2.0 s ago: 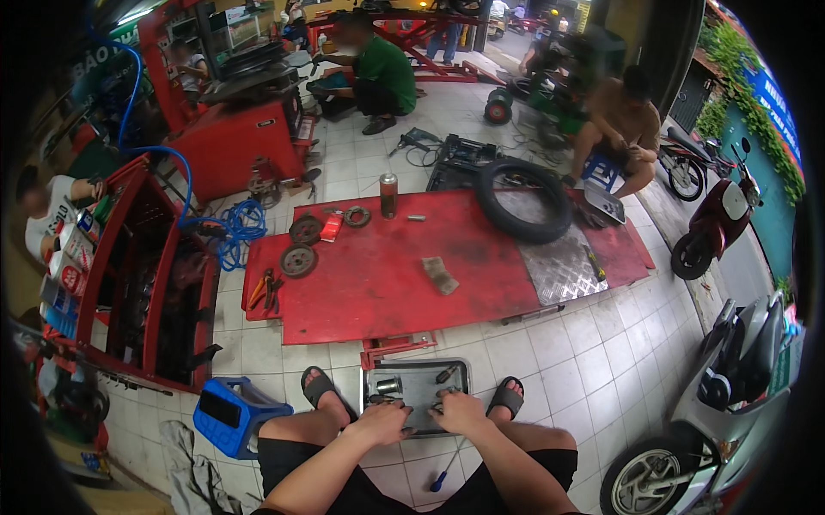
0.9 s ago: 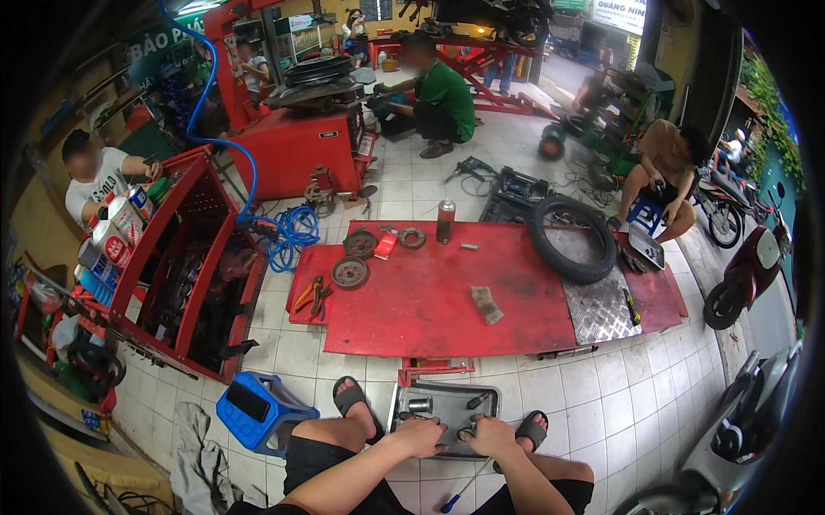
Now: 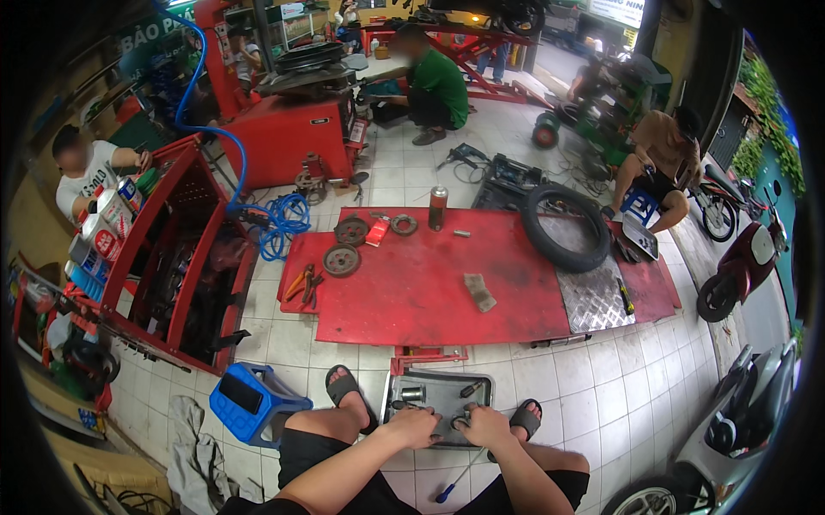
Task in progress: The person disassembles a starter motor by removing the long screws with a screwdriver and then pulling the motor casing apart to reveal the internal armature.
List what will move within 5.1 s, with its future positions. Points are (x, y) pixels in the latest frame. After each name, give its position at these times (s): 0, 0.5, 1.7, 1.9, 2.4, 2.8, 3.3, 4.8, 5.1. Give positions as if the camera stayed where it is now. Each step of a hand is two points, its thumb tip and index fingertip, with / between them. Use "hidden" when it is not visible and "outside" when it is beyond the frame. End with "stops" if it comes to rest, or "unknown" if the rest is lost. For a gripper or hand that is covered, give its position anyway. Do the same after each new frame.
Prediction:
long blue-handled screwdriver: (458, 479) (458, 479) (458, 479) (458, 479) (464, 474) (463, 474) (494, 366) (539, 337) (527, 337)
left hand: (439, 438)/(436, 419) (434, 436)/(432, 414) (470, 446)/(477, 415) (434, 428)/(433, 405) (425, 405)/(421, 380) (420, 388)/(414, 361) (421, 380)/(415, 359) (391, 437)/(391, 426) (389, 431)/(400, 414)
right hand: (456, 425)/(469, 410) (460, 420)/(471, 412) (474, 406)/(485, 397) (487, 410)/(499, 404) (460, 468)/(465, 473) (457, 475)/(462, 477) (472, 380)/(471, 388) (518, 342)/(508, 362) (509, 344)/(495, 359)

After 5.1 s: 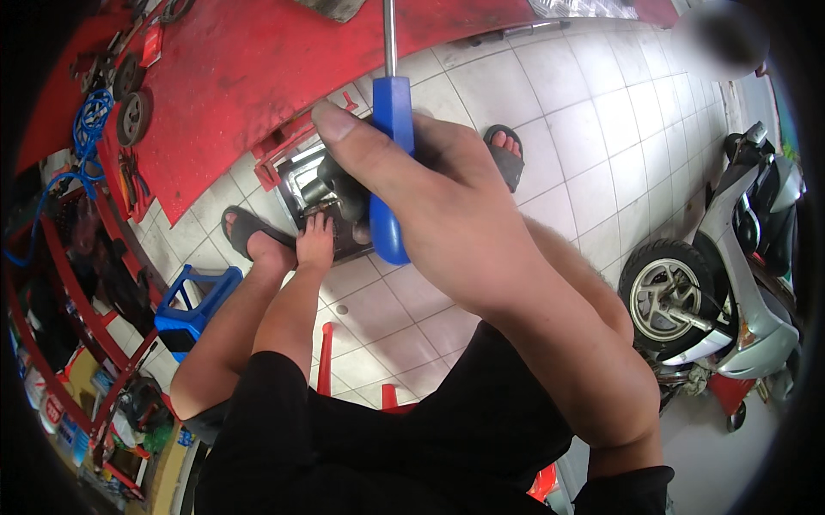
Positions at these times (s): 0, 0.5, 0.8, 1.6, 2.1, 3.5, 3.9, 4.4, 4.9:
long blue-handled screwdriver: (391, 71) (380, 79) (387, 83) (378, 65) (255, 186) (471, 380) (503, 415) (388, 229) (415, 176)
cylindrical metal motor casing: (311, 182) (311, 182) (311, 182) (307, 195) (231, 221) (328, 252) (330, 239) (299, 221) (166, 247)
motor armature with shaft: hidden hidden hidden (313, 250) (271, 258) (310, 287) (317, 268) (282, 212) (115, 257)
left hand: (329, 245)/(328, 216) (326, 208)/(302, 176) (329, 219)/(309, 178) (319, 222)/(320, 196) (257, 230)/(239, 211) (354, 286)/(308, 236) (343, 275)/(298, 215) (319, 252)/(285, 205) (148, 256)/(163, 237)
right hand: (333, 120)/(334, 167) (325, 132)/(328, 164) (329, 136)/(330, 169) (327, 206)/(341, 176) (284, 303)/(301, 251) (322, 347)/(275, 281) (322, 299)/(315, 281) (332, 247)/(330, 214) (374, 211)/(384, 195)

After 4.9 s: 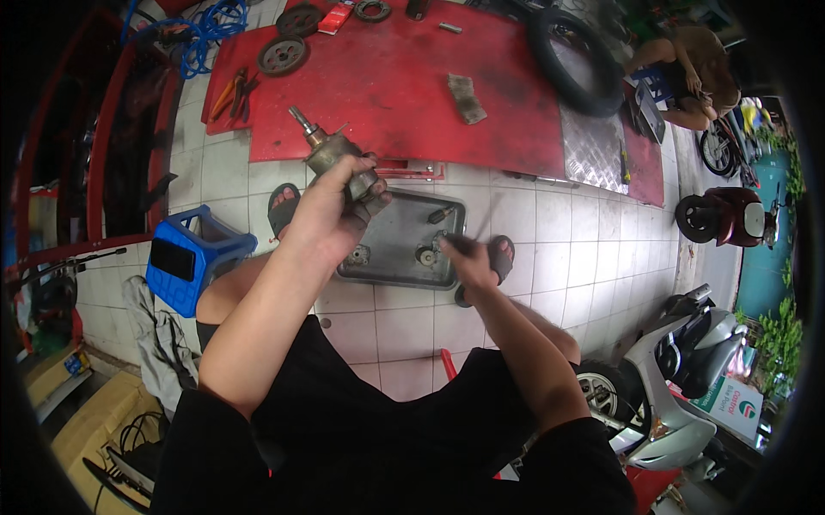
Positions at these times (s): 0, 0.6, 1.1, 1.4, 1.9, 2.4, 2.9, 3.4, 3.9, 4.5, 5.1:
long blue-handled screwdriver: (482, 234) (393, 281) (444, 225) (550, 227) (515, 229) (530, 222) (524, 213) (511, 230) (480, 234) (496, 236) (496, 245)
cylindrical metal motor casing: (342, 167) (308, 166) (363, 187) (410, 215) (409, 228) (410, 225) (413, 221) (420, 238) stops
motor armature with shaft: (313, 134) (279, 141) (354, 150) (421, 211) (432, 230) (435, 227) (436, 224) hidden hidden hidden hidden
grey metal motor end cover: (357, 255) (385, 230) (407, 210) (528, 220) (480, 229) (486, 221) (480, 223) (461, 241) stops
left hand: (368, 161)/(366, 161) (336, 157)/(332, 157) (387, 196)/(383, 181) (421, 243)/(413, 206) (397, 250)/(407, 207) (394, 242)/(408, 201) (396, 238)/(406, 199) (397, 249)/(415, 212) (397, 252)/(416, 217) (397, 250)/(417, 215) (397, 245)/(416, 213)
right hand: (439, 245)/(441, 241) (357, 276)/(369, 250) (422, 236)/(414, 238) (529, 246)/(495, 220) (461, 265)/(476, 211) (461, 263)/(468, 220) (461, 262)/(469, 216) (448, 267)/(457, 217) (434, 276)/(455, 226) (434, 277)/(452, 221) (429, 272)/(450, 221)

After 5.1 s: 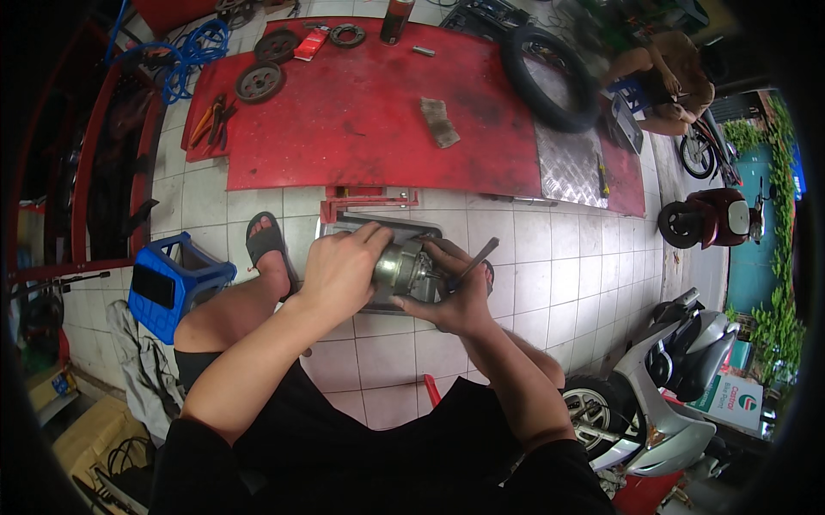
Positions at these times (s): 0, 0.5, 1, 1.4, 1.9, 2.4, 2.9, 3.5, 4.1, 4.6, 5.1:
long blue-handled screwdriver: (467, 269) (436, 243) (481, 254) (393, 297) (485, 261) (369, 285) (354, 273) (367, 279) (381, 285) (514, 246) (511, 234)
cylindrical metal motor casing: (393, 268) (398, 265) (396, 255) (408, 247) (346, 211) (292, 195) (301, 186) (331, 212) (342, 167) (382, 218) (393, 238)
grey metal motor end cover: (423, 273) (426, 268) (427, 260) (413, 264) (331, 187) (270, 175) (275, 172) (309, 198) (321, 192) (359, 240) (385, 277)
left hand: (367, 273)/(384, 240) (373, 281)/(387, 237) (397, 291)/(408, 224) (427, 287)/(419, 238) (358, 198)/(353, 188) (292, 168)/(293, 172) (287, 166)/(294, 175) (327, 192)/(328, 199) (351, 213)/(342, 161) (379, 278)/(390, 210) (404, 302)/(404, 222)
right hand: (400, 300)/(419, 247) (397, 298)/(420, 236) (411, 287)/(439, 230) (417, 296)/(434, 240) (443, 264)/(471, 208) (364, 309)/(379, 305) (345, 290)/(354, 293) (350, 295)/(356, 293) (364, 289)/(378, 289) (435, 245)/(429, 235) (435, 269)/(432, 255)

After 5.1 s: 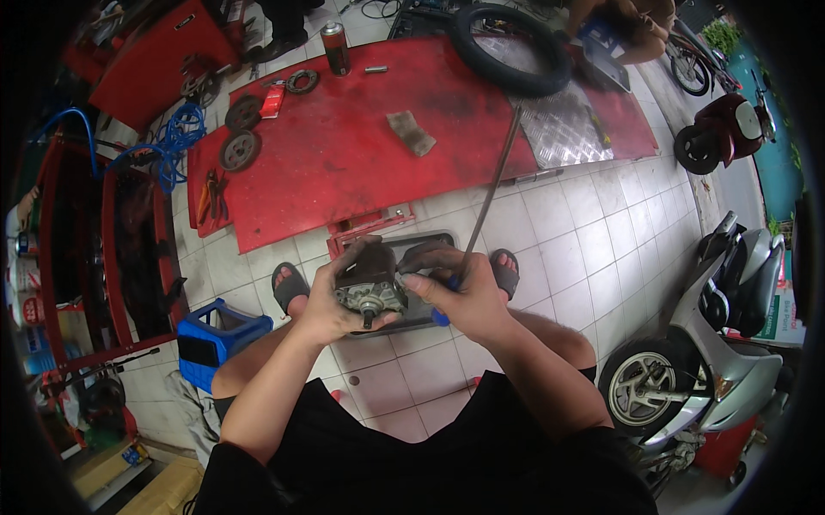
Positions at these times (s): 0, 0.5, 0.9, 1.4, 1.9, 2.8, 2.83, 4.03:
long blue-handled screwdriver: (480, 225) (463, 229) (424, 232) (409, 230) (463, 231) (423, 220) (422, 223) (441, 240)
cylindrical metal motor casing: (370, 263) (356, 259) (351, 261) (358, 258) (361, 256) (360, 258) (358, 259) (373, 264)
grey metal motor end cover: (371, 300) (363, 296) (355, 294) (361, 291) (362, 288) (363, 286) (362, 288) (372, 294)
left hand: (393, 320)/(379, 244) (387, 316)/(362, 238) (374, 302)/(354, 240) (377, 300)/(362, 238) (383, 303)/(365, 241) (384, 309)/(369, 239) (383, 310)/(368, 240) (395, 317)/(384, 247)
right hand: (408, 282)/(407, 269) (395, 285)/(392, 273) (389, 278)/(396, 268) (383, 269)/(396, 263) (389, 267)/(394, 265) (392, 269)/(400, 261) (391, 269)/(400, 262) (401, 277)/(411, 274)

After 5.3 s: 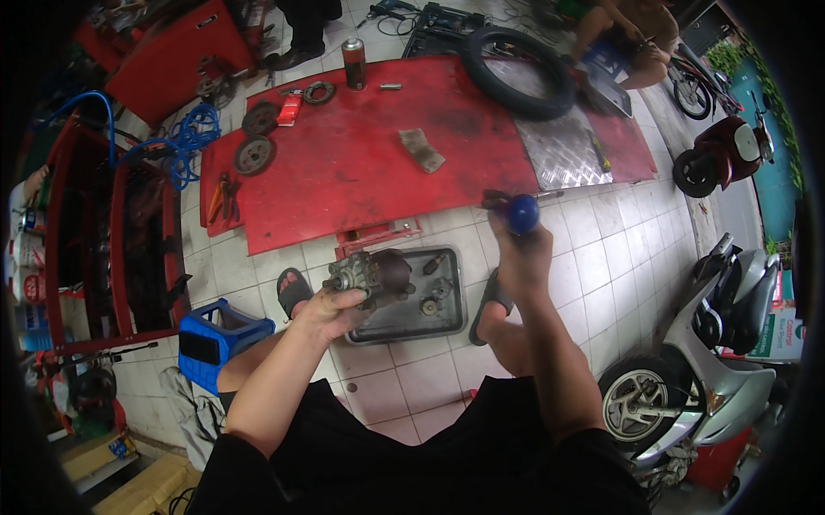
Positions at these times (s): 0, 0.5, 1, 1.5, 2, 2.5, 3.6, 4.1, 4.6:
long blue-handled screwdriver: (518, 212) (552, 204) (548, 227) (547, 238) (539, 242) (544, 246) (533, 226) (536, 229) (495, 218)
cylindrical metal motor casing: (389, 272) (394, 296) (396, 295) (396, 295) (395, 292) (399, 293) (412, 301) (410, 291) (346, 241)
grey metal motor end cover: (355, 276) (354, 305) (356, 303) (356, 304) (355, 302) (362, 304) (374, 306) (374, 299) (315, 239)
left hand: (360, 299)/(388, 252) (349, 328)/(402, 274) (346, 311)/(400, 272) (347, 286)/(402, 272) (353, 327)/(405, 268) (359, 306)/(405, 269) (378, 328)/(411, 281) (383, 325)/(405, 277) (336, 246)/(343, 222)
right hand: (496, 212)/(492, 205) (603, 217)/(598, 167) (580, 222)/(562, 195) (577, 231)/(555, 204) (566, 240)/(550, 214) (524, 248)/(542, 204) (497, 243)/(490, 225) (491, 244)/(491, 223) (499, 204)/(495, 189)

